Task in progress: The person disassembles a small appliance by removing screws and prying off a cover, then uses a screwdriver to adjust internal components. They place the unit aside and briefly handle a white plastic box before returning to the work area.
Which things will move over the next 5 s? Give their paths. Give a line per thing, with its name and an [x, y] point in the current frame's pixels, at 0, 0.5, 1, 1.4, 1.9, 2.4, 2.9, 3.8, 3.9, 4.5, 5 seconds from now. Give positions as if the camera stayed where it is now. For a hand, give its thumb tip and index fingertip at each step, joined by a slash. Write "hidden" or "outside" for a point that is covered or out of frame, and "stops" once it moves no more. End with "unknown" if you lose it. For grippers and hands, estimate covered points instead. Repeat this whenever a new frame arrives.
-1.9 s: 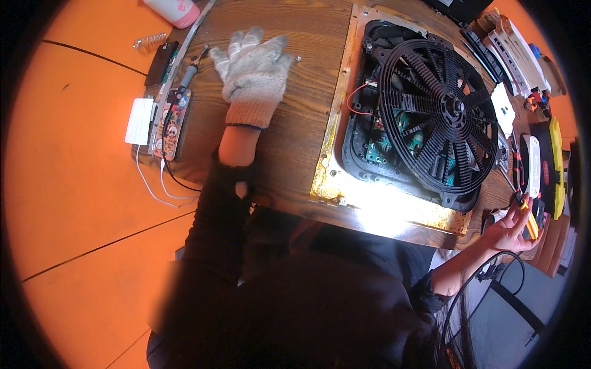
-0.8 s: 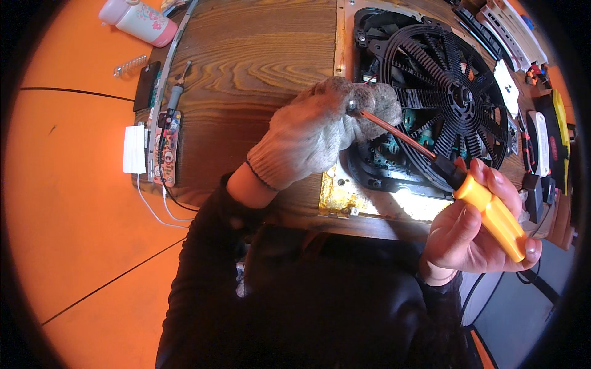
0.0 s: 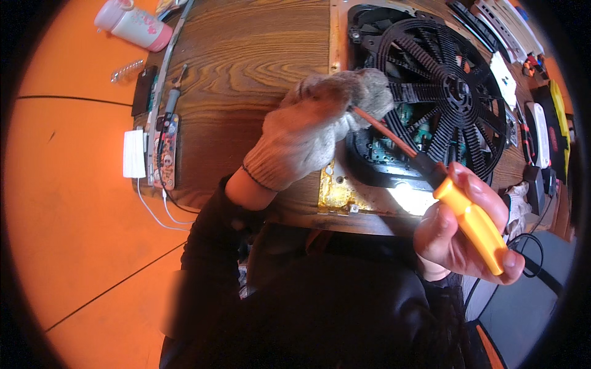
yellow-handled screwdriver: [443, 187] [542, 182] hidden [530, 52] [482, 6] outside outside outside outside stops
small silver screw: [350, 108] [473, 80] [478, 26] [470, 28] [438, 18] [431, 19] stops
left hand: [323, 93]/[351, 81] [245, 57]/[295, 55] [311, 56]/[324, 43] [340, 75]/[345, 44] [344, 88]/[350, 44] [360, 92]/[363, 51] [361, 91]/[362, 49] [362, 92]/[364, 51] [360, 90]/[363, 51] [360, 90]/[363, 50] [355, 87]/[359, 51]

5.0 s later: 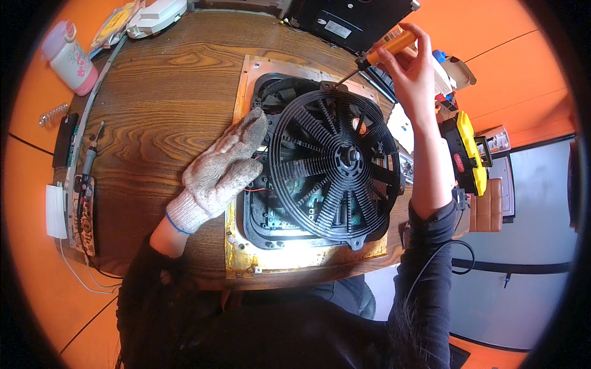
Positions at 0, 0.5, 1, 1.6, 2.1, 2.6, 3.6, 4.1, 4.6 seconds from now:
yellow-handled screwdriver: [376, 56] [370, 54] [373, 55] [484, 138] [459, 172] [450, 177] [440, 171] stops
left hand: [254, 160]/[260, 122] [257, 163]/[264, 122] [258, 164]/[263, 124] [221, 154]/[227, 127] [228, 168]/[230, 119] [174, 138]/[174, 108] [171, 139]/[178, 112] [184, 139]/[190, 112] [196, 137]/[200, 106]
right hand: [376, 50]/[396, 24] [376, 49]/[387, 23] [377, 47]/[388, 20] [496, 149]/[503, 151] [468, 176]/[470, 184] [463, 176]/[468, 182] [452, 164]/[463, 170] [455, 166]/[461, 170] [453, 166]/[459, 173]

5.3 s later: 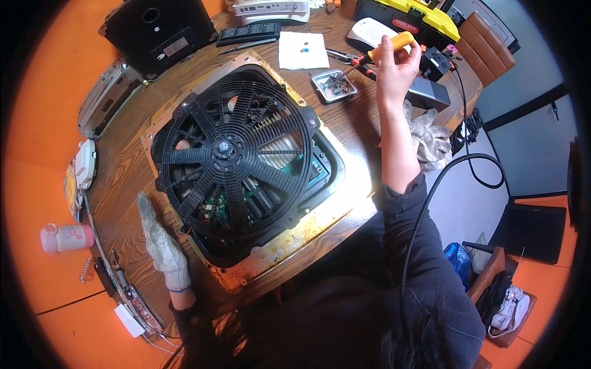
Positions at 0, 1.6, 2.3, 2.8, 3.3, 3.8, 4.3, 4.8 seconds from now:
yellow-handled screwdriver: [374, 54] [372, 56] [371, 45] [250, 170] [203, 203] [162, 237] [162, 248] [163, 248]
small silver screw: hidden hidden [310, 78] [213, 216] [163, 227] [119, 235] [129, 245] [131, 244]
left hand: [151, 221]/[142, 198] [150, 222]/[142, 199] [168, 224]/[152, 199] [215, 235]/[175, 194] [205, 229]/[186, 199] [120, 232]/[120, 206] [123, 232]/[121, 203] [125, 228]/[123, 200]
right hand: [382, 37]/[398, 37] [374, 39]/[396, 32] [392, 27]/[406, 22] [250, 158]/[279, 84] [190, 200]/[203, 128] [179, 261]/[192, 232] [184, 270]/[189, 243] [184, 263]/[190, 245]

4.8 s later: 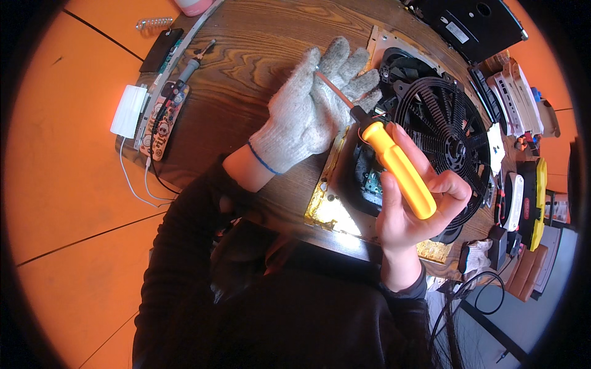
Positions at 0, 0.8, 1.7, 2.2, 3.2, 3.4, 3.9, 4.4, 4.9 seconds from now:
yellow-handled screwdriver: [375, 135] [377, 135] [513, 189] [507, 180] [456, 69] [451, 67] [451, 62] [446, 60] [451, 64]
small silver screw: [316, 71] [321, 71] [454, 143] [452, 145] [403, 88] stops
left hand: [306, 49]/[344, 37] [307, 47]/[346, 34] [282, 45]/[360, 44] [333, 64]/[341, 58] [379, 153]/[398, 126] stops
right hand: [378, 174]/[424, 180] [378, 174]/[421, 172] [543, 217]/[557, 218] [536, 202]/[568, 201] [475, 55]/[507, 40] [466, 55]/[495, 33] [462, 54]/[481, 22] [463, 47]/[476, 13] [476, 52]/[482, 23]

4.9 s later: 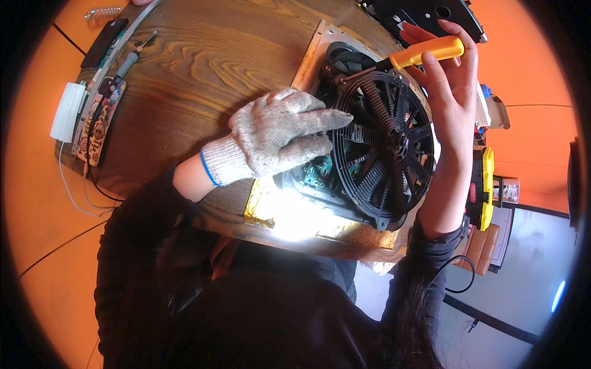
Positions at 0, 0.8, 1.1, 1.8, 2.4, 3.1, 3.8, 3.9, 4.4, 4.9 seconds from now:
yellow-handled screwdriver: [400, 60] [400, 57] [398, 57] [413, 69] [394, 62] [398, 60] [391, 57] [390, 56] [503, 154] [464, 186]
left hand: [320, 145]/[341, 117] [320, 144]/[342, 116] [320, 144]/[342, 116] [322, 147]/[342, 116] [318, 145]/[340, 116] [316, 145]/[341, 117] [316, 142]/[334, 113] [317, 141]/[335, 109] [306, 116]/[313, 74] [209, 36]/[215, 27]
right hand: [429, 50]/[442, 24] [413, 49]/[436, 23] [408, 47]/[436, 17] [422, 64]/[454, 52] [410, 62]/[433, 25] [405, 57]/[446, 24] [400, 71]/[429, 28] [400, 64]/[432, 28] [511, 166]/[520, 169] [471, 189]/[481, 204]

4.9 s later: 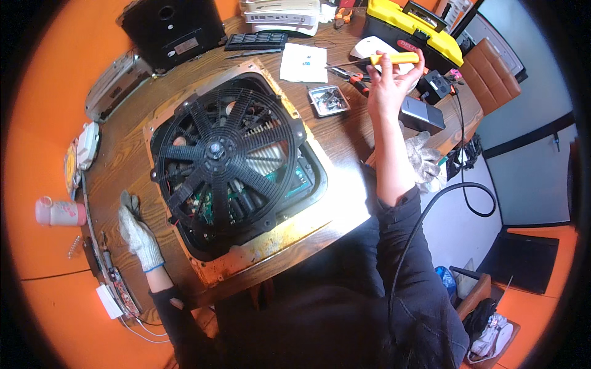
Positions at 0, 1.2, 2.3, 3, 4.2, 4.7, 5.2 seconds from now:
yellow-handled screwdriver: [377, 60] [369, 72] [375, 76] [383, 74] [371, 77] stops
left hand: [121, 207]/[121, 196] [115, 214]/[118, 202] stops
right hand: [383, 55]/[416, 50] [371, 64]/[400, 46] [375, 66]/[405, 46] [382, 65]/[414, 51] [372, 67]/[401, 48] [370, 67]/[398, 48] [374, 68]/[399, 43]

